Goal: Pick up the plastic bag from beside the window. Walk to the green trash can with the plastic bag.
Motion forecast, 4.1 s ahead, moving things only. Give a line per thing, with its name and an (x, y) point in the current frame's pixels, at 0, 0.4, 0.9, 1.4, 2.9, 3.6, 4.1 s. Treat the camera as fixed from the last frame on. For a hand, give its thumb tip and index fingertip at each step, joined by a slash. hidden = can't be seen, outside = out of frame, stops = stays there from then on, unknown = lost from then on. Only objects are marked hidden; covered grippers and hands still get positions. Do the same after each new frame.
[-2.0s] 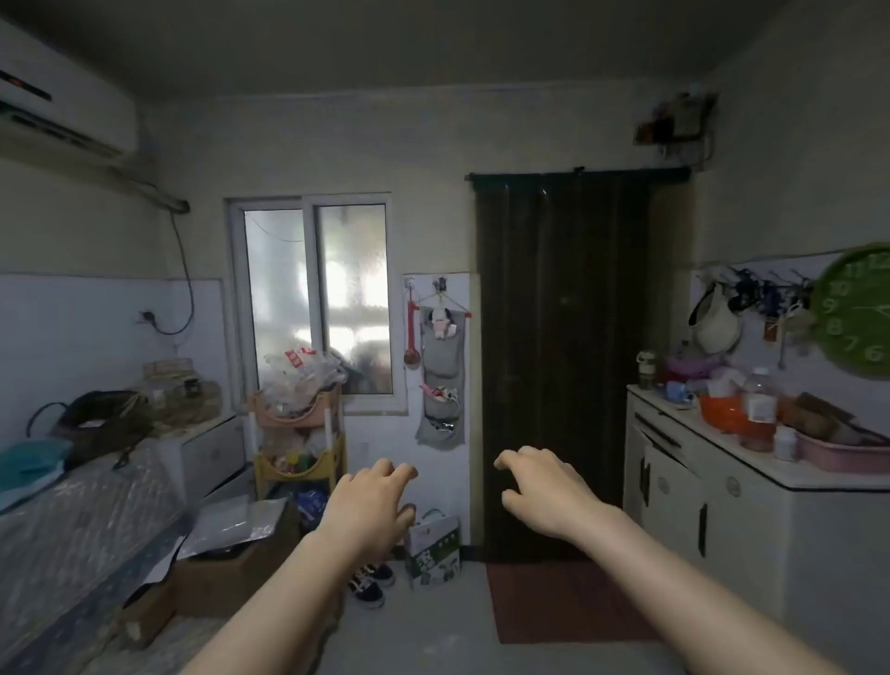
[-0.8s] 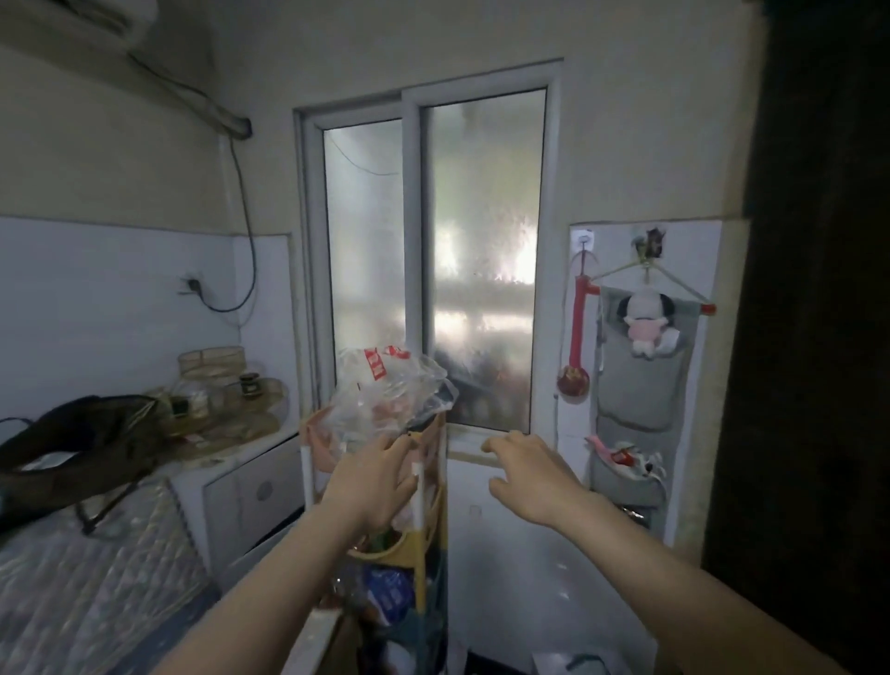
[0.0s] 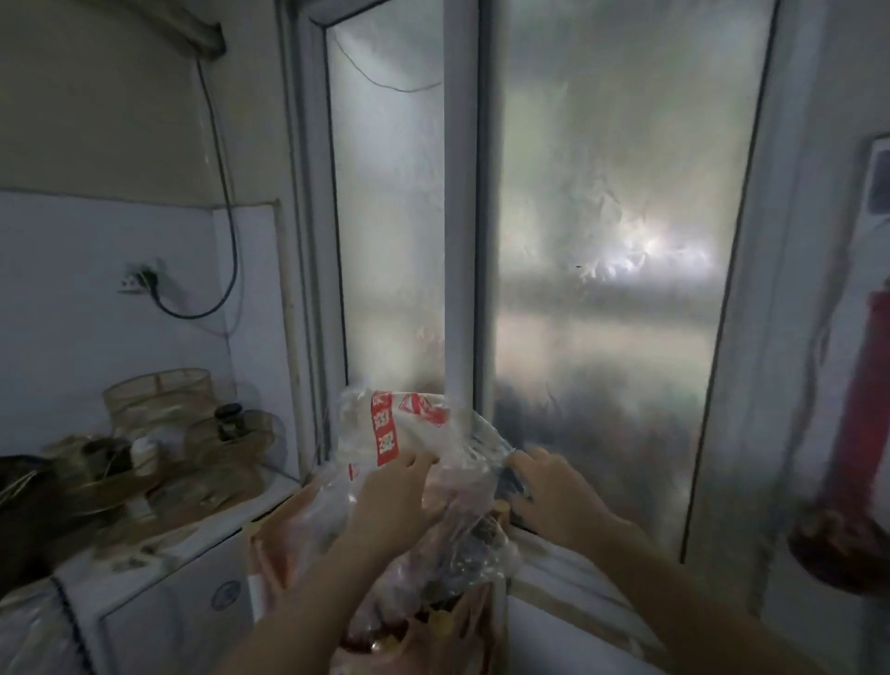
clear plastic bag with red print: (421, 473) (410, 462) (413, 457) (433, 416) hidden hidden hidden
left hand: (449, 499)/(438, 454) (460, 477)/(440, 409) (425, 404)/(412, 406) (391, 415)/(405, 347) unknown
right hand: (507, 486)/(506, 472) (468, 437)/(461, 416) (424, 445)/(423, 378) (455, 335)/(451, 327) unknown

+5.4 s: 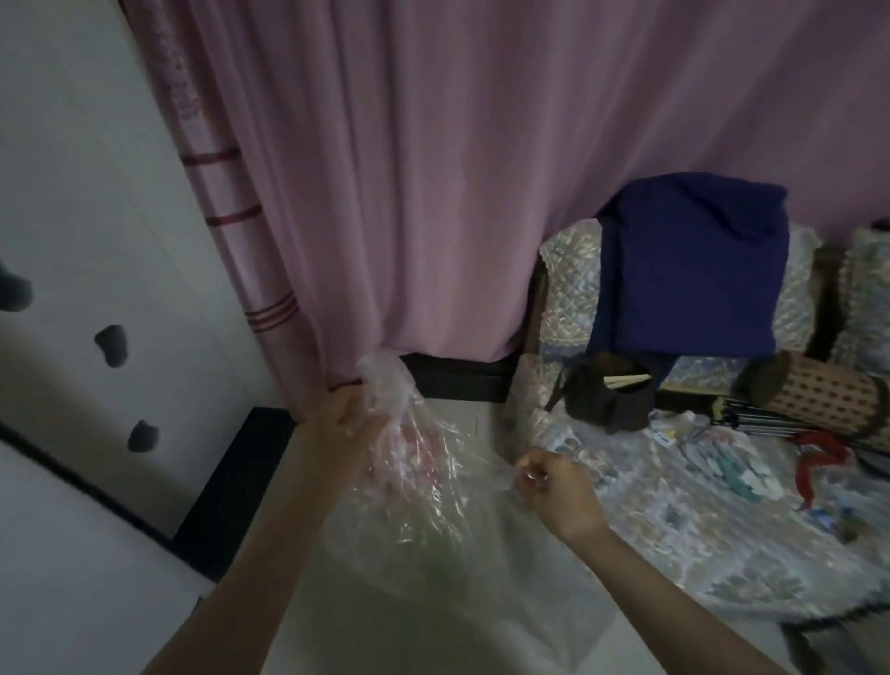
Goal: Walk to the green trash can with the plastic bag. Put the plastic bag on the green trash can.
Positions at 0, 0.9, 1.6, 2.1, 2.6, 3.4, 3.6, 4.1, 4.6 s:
clear plastic bag with red print: (438, 501) (419, 473) (413, 518) (413, 510) (415, 507) (423, 508) (424, 521) (426, 514) (426, 508)
left hand: (388, 411)/(384, 403) (399, 470)/(399, 466) (411, 490)/(400, 508) (377, 507)/(376, 493) (362, 512)/(386, 489) (397, 511)/(406, 495) (414, 543)/(422, 512) (406, 526)/(413, 500) (414, 508)/(409, 477)
right hand: (518, 476)/(516, 477) (441, 484)/(448, 460) (423, 513)/(443, 508) (431, 506)/(442, 491) (431, 501)/(424, 494) (434, 540)/(432, 527) (442, 553)/(439, 527) (441, 528)/(439, 515) (447, 517)/(448, 479)

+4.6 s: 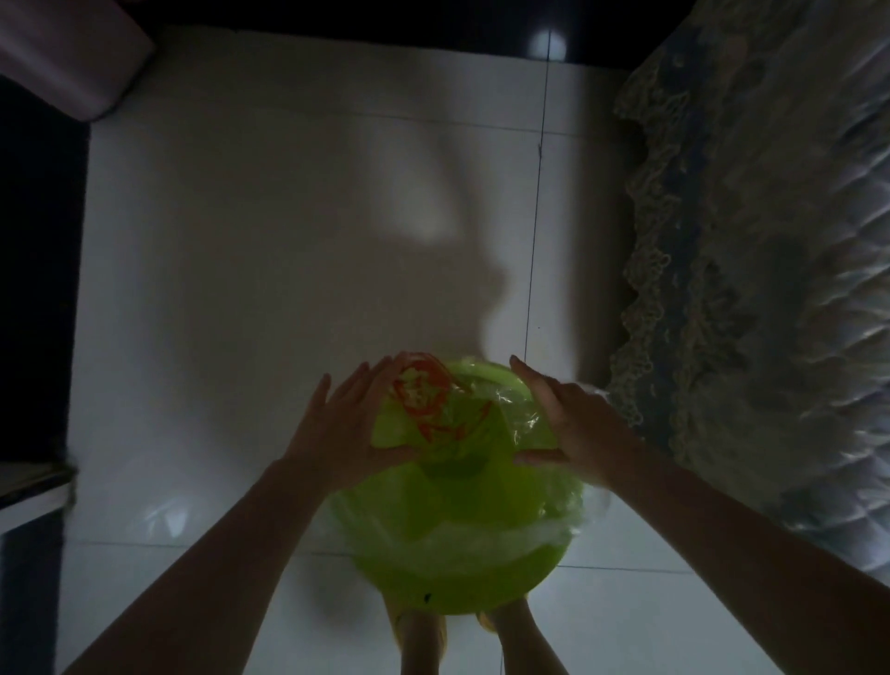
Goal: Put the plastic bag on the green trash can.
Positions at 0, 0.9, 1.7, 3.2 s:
clear plastic bag with red print: (459, 459) (450, 502) (452, 560) (452, 560)
left hand: (423, 447)/(397, 348) (360, 626)/(376, 615) outside/(388, 612) (410, 590)/(329, 485)
right hand: (511, 461)/(514, 355) (562, 633)/(531, 606) outside/(509, 611) (547, 521)/(579, 468)

